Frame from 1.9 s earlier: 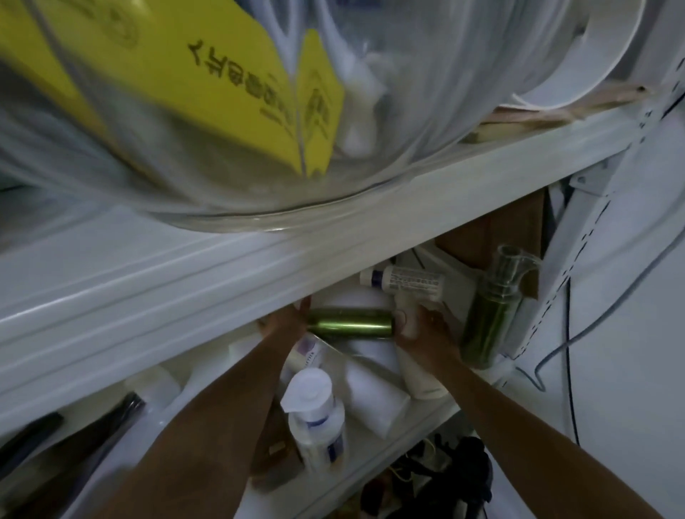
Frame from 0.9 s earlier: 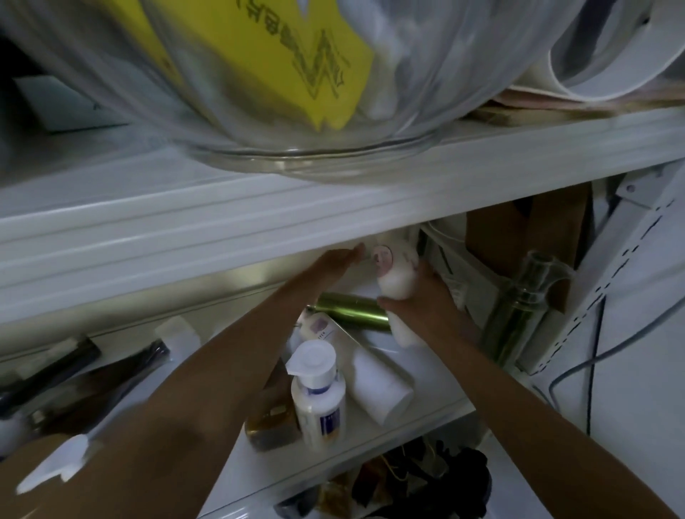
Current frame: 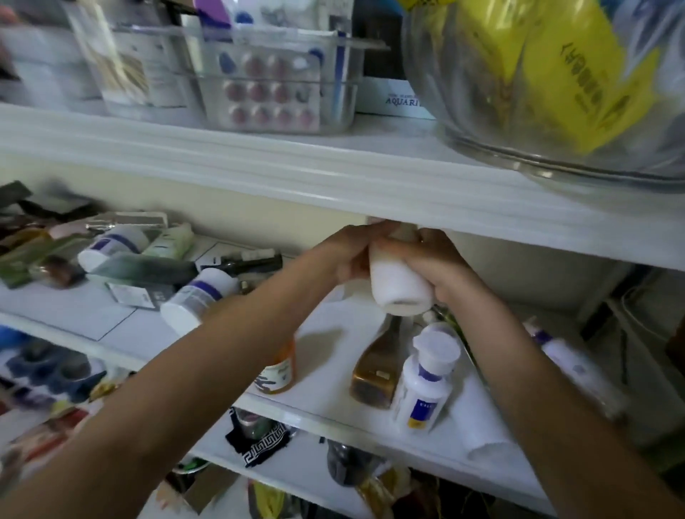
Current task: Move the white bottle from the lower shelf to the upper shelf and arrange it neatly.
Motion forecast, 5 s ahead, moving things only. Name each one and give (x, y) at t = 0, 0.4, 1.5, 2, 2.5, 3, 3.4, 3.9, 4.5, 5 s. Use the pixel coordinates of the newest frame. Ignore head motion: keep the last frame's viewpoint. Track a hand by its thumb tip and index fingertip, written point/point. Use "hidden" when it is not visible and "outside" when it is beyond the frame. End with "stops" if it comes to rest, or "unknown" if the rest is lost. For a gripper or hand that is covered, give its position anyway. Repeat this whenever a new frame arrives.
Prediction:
white pump bottle with pink sticker: (398, 270) (354, 286) (18, 276) outside outside outside outside outside outside outside
left hand: (394, 226)/(398, 235) (340, 258)/(356, 277) (18, 277)/(52, 285) outside/(11, 247) outside/(11, 252) (1, 235)/(17, 235) (5, 235)/(29, 238) (14, 238)/(29, 236) (12, 246)/(47, 250) (39, 232)/(50, 228)
right hand: (374, 235)/(390, 239) (337, 264)/(353, 259) (59, 264)/(93, 248) (4, 238)/(33, 223) outside/(11, 249) (13, 221)/(22, 228) (28, 216)/(41, 237) (37, 220)/(55, 238) (18, 230)/(48, 239) (22, 229)/(48, 238)

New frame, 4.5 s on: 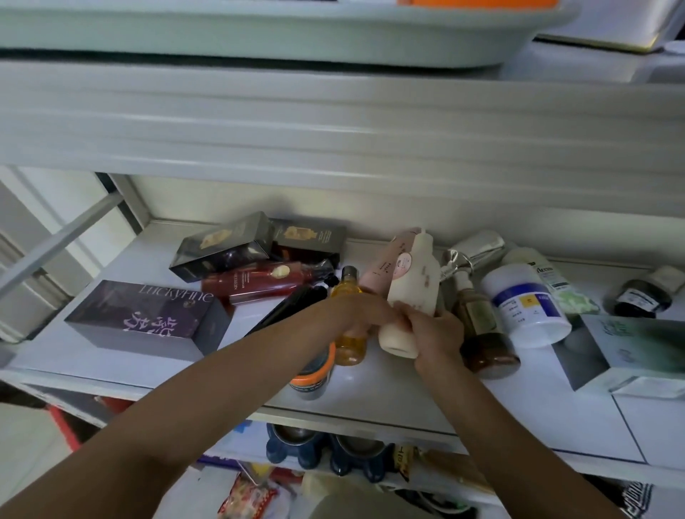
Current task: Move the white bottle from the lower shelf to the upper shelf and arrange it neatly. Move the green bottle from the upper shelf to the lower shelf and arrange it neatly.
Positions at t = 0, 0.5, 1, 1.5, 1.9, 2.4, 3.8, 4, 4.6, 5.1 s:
white pump bottle with pink sticker: (411, 296) (413, 297) (419, 295) (425, 297) (406, 306) (403, 327) (425, 338) (425, 338) (425, 338) hidden
metallic green pump bottle: (433, 356) (433, 356) (433, 356) (433, 356) (433, 356) (433, 356) (476, 337) (501, 330) outside outside
pink bottle: (385, 268) (389, 264) (393, 264) (379, 301) (364, 311) (367, 305) (367, 305) (367, 305) (367, 305) hidden
left hand: (416, 334)/(402, 320) (370, 293)/(366, 283) (388, 305)/(388, 274) (374, 348)/(380, 321) (359, 342)/(363, 337) (419, 322)/(424, 311) (460, 297)/(443, 322) (513, 291)/(498, 303) outside outside
right hand: (394, 305)/(414, 307) (399, 302)/(416, 305) (409, 300)/(419, 302) (421, 292)/(431, 295) (392, 308)/(412, 311) (418, 334)/(427, 332) (490, 371)/(490, 347) (487, 385)/(529, 339) outside outside

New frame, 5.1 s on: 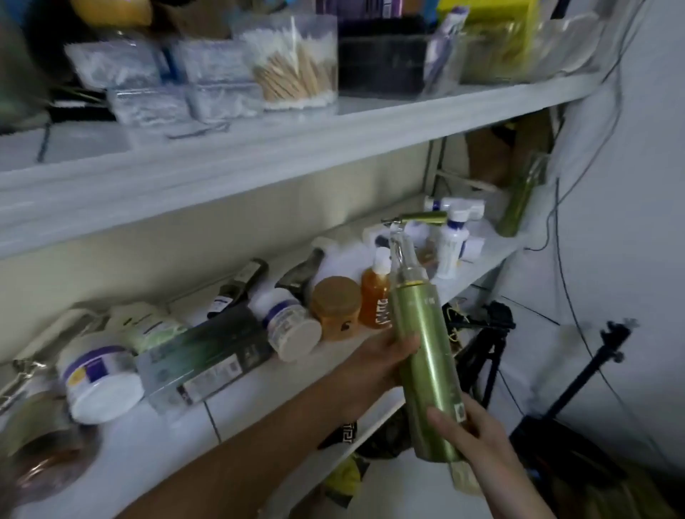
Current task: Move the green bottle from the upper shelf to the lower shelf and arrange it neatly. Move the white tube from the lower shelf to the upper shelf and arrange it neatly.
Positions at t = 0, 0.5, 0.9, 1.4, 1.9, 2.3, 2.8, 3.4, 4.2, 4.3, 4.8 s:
metallic green pump bottle: (425, 358) (518, 312) (541, 270) (508, 238) (472, 228) (488, 219) stops
slim white bottle with blue collar and label: (457, 207) (457, 207) (457, 207) (457, 207) (457, 207) (457, 207) (457, 201) (455, 209) (458, 196) (456, 192) (460, 179)
left hand: (419, 343)/(432, 340) (526, 329)/(515, 305) (556, 277)/(542, 267) (523, 235)/(513, 241) (495, 230)/(497, 236) (472, 206)/(479, 202) (447, 191)/(445, 195) (447, 201)/(426, 199) (450, 179)/(432, 169) (448, 178)/(430, 169) (440, 175)/(437, 168)
right hand: (423, 412)/(423, 386) (517, 345)/(519, 328) (549, 289)/(546, 288) (527, 244)/(523, 249) (492, 234)/(491, 237) (480, 215)/(472, 211) (465, 205)/(475, 194) (470, 215)/(475, 201) (470, 211)/(478, 194) (472, 206)/(479, 190) (482, 186)/(479, 170)

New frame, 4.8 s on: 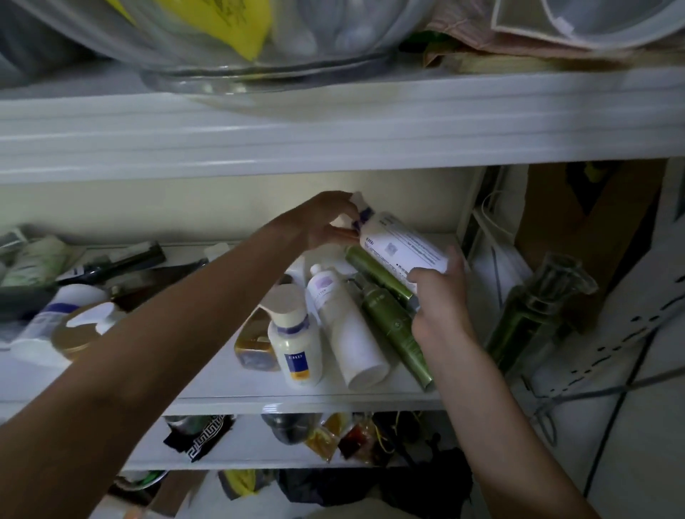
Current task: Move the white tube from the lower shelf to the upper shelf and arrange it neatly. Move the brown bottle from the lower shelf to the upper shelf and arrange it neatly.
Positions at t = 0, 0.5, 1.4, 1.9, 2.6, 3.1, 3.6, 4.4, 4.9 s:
slim white bottle with blue collar and label: (398, 245) (333, 283) (337, 304) (342, 326) (322, 299) stops
left hand: (359, 226)/(367, 212) (288, 256)/(304, 235) (307, 282)/(320, 270) (305, 265)/(311, 281) (263, 362)/(267, 314) (245, 357)/(258, 317) (225, 366)/(240, 326) (103, 281)/(110, 276) (122, 287)/(127, 282)
right hand: (412, 276)/(448, 242) (340, 328)/(370, 282) (335, 336)/(350, 302) (360, 346)/(350, 309) (318, 272)/(311, 263) (285, 266)/(281, 244) (277, 267)/(270, 265) (238, 249)/(239, 240) (203, 261)/(211, 246)

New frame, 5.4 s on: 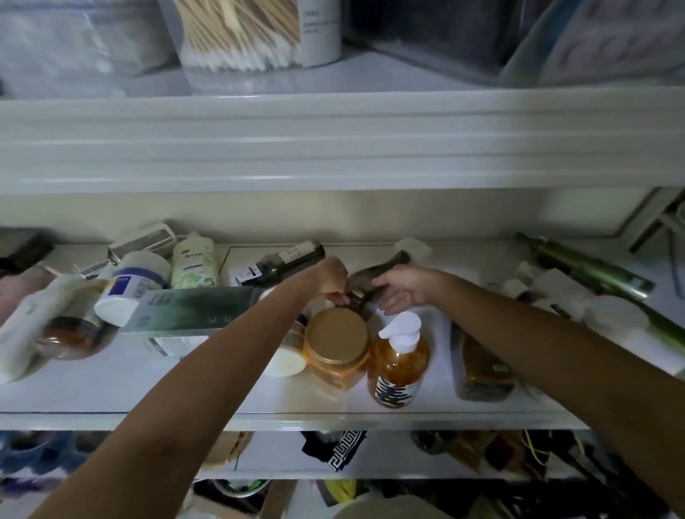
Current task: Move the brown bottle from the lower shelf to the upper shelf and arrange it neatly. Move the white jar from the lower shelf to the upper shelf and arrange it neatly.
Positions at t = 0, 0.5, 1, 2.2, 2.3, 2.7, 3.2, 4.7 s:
dark brown bottle with white cap: (372, 278) (426, 298) (428, 315) stops
white jar with blue band and printed text: (286, 340) (286, 340) (286, 340) (286, 340) (286, 340) (286, 340) (279, 336) (516, 266)
left hand: (344, 292)/(349, 287) (387, 303)/(404, 310) (378, 314)/(408, 331) (182, 301)/(169, 282) (183, 306)/(164, 277) (223, 321)/(214, 261) (269, 312)/(271, 297) (487, 228)/(494, 223)
right hand: (372, 286)/(381, 291) (441, 304)/(434, 301) (450, 317)/(449, 320) (341, 227)/(358, 229) (309, 230)/(329, 229) (253, 321)/(275, 273) (285, 362)/(299, 287) (556, 294)/(540, 226)

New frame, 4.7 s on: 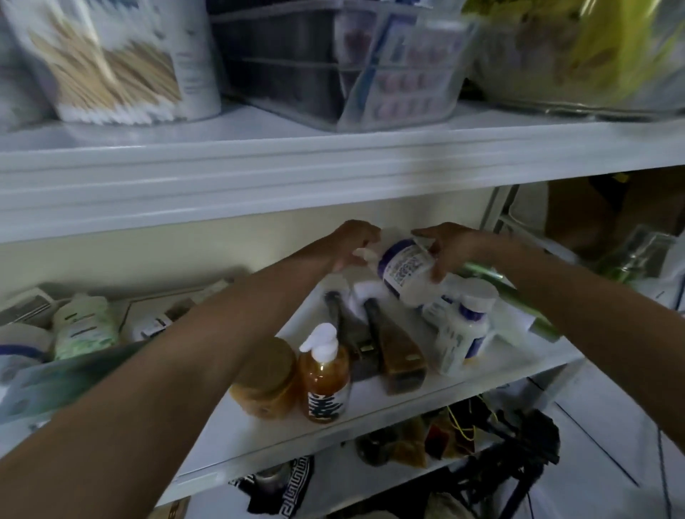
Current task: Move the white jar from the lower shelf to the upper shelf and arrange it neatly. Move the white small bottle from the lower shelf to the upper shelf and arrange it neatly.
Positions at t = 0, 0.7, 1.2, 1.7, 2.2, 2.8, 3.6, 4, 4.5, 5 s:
white jar with blue band and printed text: (405, 268) (412, 298) stops
white jar with blue and yellow label: (16, 351) (16, 351) (16, 351) (16, 351) (16, 351) (17, 369) (21, 364) (62, 297) (303, 239) (417, 232)
left hand: (377, 240)/(382, 236) (396, 272)/(401, 270) (390, 261)/(377, 260) (147, 311)/(124, 287) outside outside outside (22, 316)/outside (265, 229)/(275, 239) (404, 201)/(402, 217)
right hand: (435, 284)/(416, 233) (433, 302)/(410, 265) (408, 262)/(414, 267) (221, 251)/(238, 242) outside/(25, 342) outside/(2, 366) (3, 352)/outside (40, 288)/(48, 301) (307, 216)/(310, 230) (441, 200)/(435, 219)

